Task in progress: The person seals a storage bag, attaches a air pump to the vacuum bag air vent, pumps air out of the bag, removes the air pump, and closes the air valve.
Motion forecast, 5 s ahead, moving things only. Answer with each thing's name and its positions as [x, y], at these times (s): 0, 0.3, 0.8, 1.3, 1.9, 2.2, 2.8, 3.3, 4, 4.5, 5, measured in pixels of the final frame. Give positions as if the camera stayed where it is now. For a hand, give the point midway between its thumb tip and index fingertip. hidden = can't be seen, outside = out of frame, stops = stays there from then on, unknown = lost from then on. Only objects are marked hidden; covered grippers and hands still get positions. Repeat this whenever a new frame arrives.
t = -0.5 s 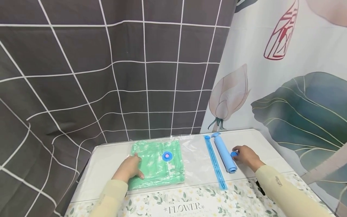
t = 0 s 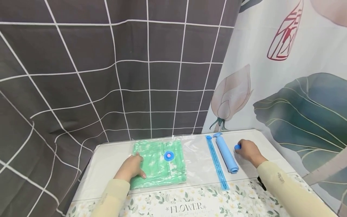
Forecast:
small round blue valve cap: [237, 148] [208, 137] [172, 152] [168, 156] [167, 156] [167, 155] [168, 156] [167, 157] [167, 157] [167, 156] hidden
right hand: [239, 145] [209, 138] [173, 152] [169, 156] stops

